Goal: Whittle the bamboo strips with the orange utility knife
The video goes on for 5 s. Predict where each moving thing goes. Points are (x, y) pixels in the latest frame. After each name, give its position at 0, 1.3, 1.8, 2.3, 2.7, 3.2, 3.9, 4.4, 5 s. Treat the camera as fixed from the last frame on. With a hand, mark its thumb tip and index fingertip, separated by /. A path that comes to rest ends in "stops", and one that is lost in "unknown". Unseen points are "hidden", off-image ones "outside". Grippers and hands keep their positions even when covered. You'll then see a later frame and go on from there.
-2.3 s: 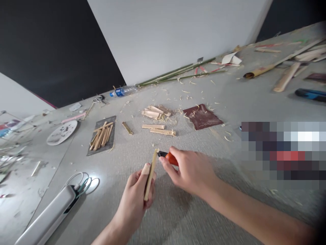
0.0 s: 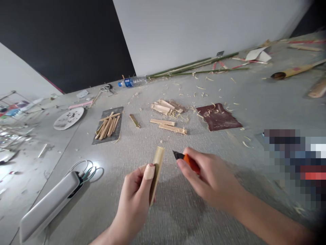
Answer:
flat bamboo strip: (156, 176) (155, 179) (156, 180) (158, 179) (158, 180) (178, 204) (158, 174) (159, 176) (176, 202)
orange utility knife: (192, 163) (181, 175) (196, 152) (184, 176) (183, 178) (208, 137) (185, 170) (183, 176) (198, 150)
left hand: (153, 163)/(153, 190) (153, 166)/(155, 195) (154, 162)/(157, 187) (154, 163)/(157, 189) (157, 164)/(159, 194) (167, 172)/(168, 204) (154, 161)/(157, 186) (157, 163)/(157, 190) (167, 175)/(164, 205)
right hand: (178, 162)/(193, 173) (170, 178)/(180, 179) (183, 150)/(195, 162) (167, 179)/(184, 184) (168, 181)/(185, 185) (191, 138)/(201, 153) (171, 172)/(183, 176) (168, 179)/(178, 181) (185, 148)/(193, 159)

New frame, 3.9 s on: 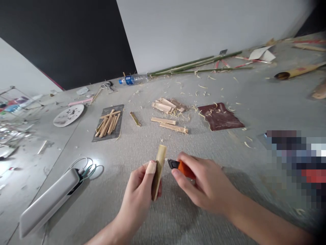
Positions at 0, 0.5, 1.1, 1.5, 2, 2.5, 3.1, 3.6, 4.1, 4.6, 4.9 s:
flat bamboo strip: (158, 172) (160, 175) (176, 201) (156, 172) (160, 176) (161, 179) (161, 181) (160, 178) (161, 179) (184, 217) (163, 180)
orange utility knife: (186, 169) (184, 175) (200, 149) (190, 166) (186, 175) (186, 177) (186, 180) (193, 164) (186, 177) (210, 141) (198, 156)
left hand: (155, 159)/(157, 185) (158, 161)/(157, 188) (168, 174)/(165, 203) (152, 158)/(152, 183) (157, 162)/(159, 190) (159, 163)/(159, 191) (160, 165)/(159, 196) (157, 162)/(158, 190) (159, 163)/(159, 193) (169, 180)/(164, 212) (161, 162)/(162, 190)
right hand: (172, 170)/(183, 175) (169, 178)/(179, 180) (186, 147)/(194, 158) (175, 166)/(189, 174) (170, 176)/(181, 181) (171, 180)/(183, 186) (170, 181)/(181, 185) (179, 163)/(191, 172) (170, 179)/(183, 184) (193, 141)/(203, 156) (184, 150)/(198, 166)

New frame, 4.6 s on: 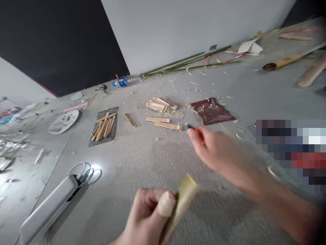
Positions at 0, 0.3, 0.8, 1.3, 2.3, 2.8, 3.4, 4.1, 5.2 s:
flat bamboo strip: (178, 211) (157, 177) (160, 170) (166, 178) (158, 168) (163, 171) (164, 170) (155, 166) (165, 156)
orange utility knife: (200, 136) (190, 151) (195, 174) (191, 179) (186, 165) (186, 165) (189, 173) (190, 171) (198, 163)
left hand: (162, 177)/(160, 209) (154, 160)/(157, 188) (161, 166)/(160, 184) (167, 170)/(167, 177) (161, 169)/(160, 171) (163, 172)/(162, 171) (164, 172)/(162, 171) (151, 170)/(153, 177) (157, 172)/(155, 163)
right hand: (184, 137)/(194, 151) (176, 147)/(190, 161) (171, 152)/(174, 162) (166, 169)/(169, 176) (167, 170)/(165, 165) (166, 167)/(166, 165) (164, 169)/(164, 167) (168, 164)/(168, 166) (179, 143)/(182, 148)

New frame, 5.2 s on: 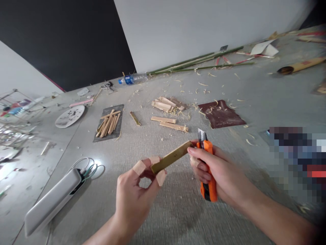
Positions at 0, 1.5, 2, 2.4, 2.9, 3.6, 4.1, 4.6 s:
flat bamboo strip: (172, 157) (166, 156) (161, 157) (159, 156) (159, 153) (158, 169) (153, 166) (150, 159)
orange utility knife: (206, 167) (181, 178) (180, 181) (187, 156) (186, 152) (180, 167) (176, 165) (174, 160)
left hand: (162, 173)/(160, 164) (155, 171)/(157, 170) (151, 173)/(151, 177) (151, 171)/(150, 171) (151, 169)/(152, 169) (169, 173)/(167, 167) (166, 165)/(163, 170) (163, 159)/(161, 169)
right hand: (187, 145)/(189, 151) (169, 184)/(178, 192) (168, 182)/(175, 188) (177, 155)/(185, 168) (180, 151)/(186, 158) (173, 170)/(171, 154) (173, 169)/(173, 159) (170, 164)/(181, 162)

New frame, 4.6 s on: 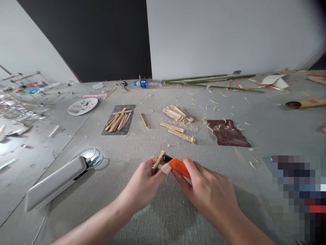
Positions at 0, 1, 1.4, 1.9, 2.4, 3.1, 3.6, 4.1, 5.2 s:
flat bamboo strip: (158, 161) (165, 155) (167, 152) (167, 152) (164, 156) (167, 155) (166, 157) (160, 157) (169, 157)
orange utility knife: (180, 167) (194, 160) (192, 164) (188, 168) (193, 164) (185, 178) (185, 182) (208, 149) (184, 176)
left hand: (172, 164)/(167, 173) (163, 166)/(163, 171) (161, 164)/(159, 172) (161, 163)/(164, 160) (158, 162)/(157, 162) (157, 162)/(159, 166) (154, 166)/(158, 171) (149, 165)/(148, 166) (160, 167)/(159, 172)
right hand: (176, 170)/(185, 171) (186, 161)/(196, 170) (185, 164)/(192, 175) (180, 170)/(189, 182) (185, 166)/(196, 179) (177, 180)/(188, 191) (177, 183)/(186, 192) (197, 151)/(204, 168) (174, 176)/(182, 182)

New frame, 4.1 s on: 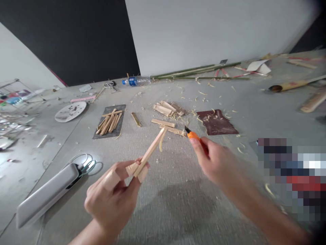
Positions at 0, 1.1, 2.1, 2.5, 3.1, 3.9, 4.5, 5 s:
flat bamboo strip: (150, 152) (159, 152) (153, 150) (157, 153) (159, 154) (161, 155) (156, 154) (157, 156)
orange utility knife: (196, 140) (174, 169) (194, 149) (180, 165) (177, 171) (177, 172) (176, 164) (183, 156)
left hand: (139, 162)/(138, 163) (151, 163)/(150, 168) (147, 160)/(145, 163) (152, 165)/(151, 167) (151, 164)/(152, 170) (152, 164)/(153, 168) (151, 165)/(149, 168) (151, 167)/(149, 169)
right hand: (185, 143)/(194, 159) (164, 170)/(173, 174) (185, 147)/(192, 160) (170, 166)/(180, 174) (165, 173)/(175, 179) (166, 174)/(175, 180) (167, 162)/(177, 171) (173, 152)/(181, 161)

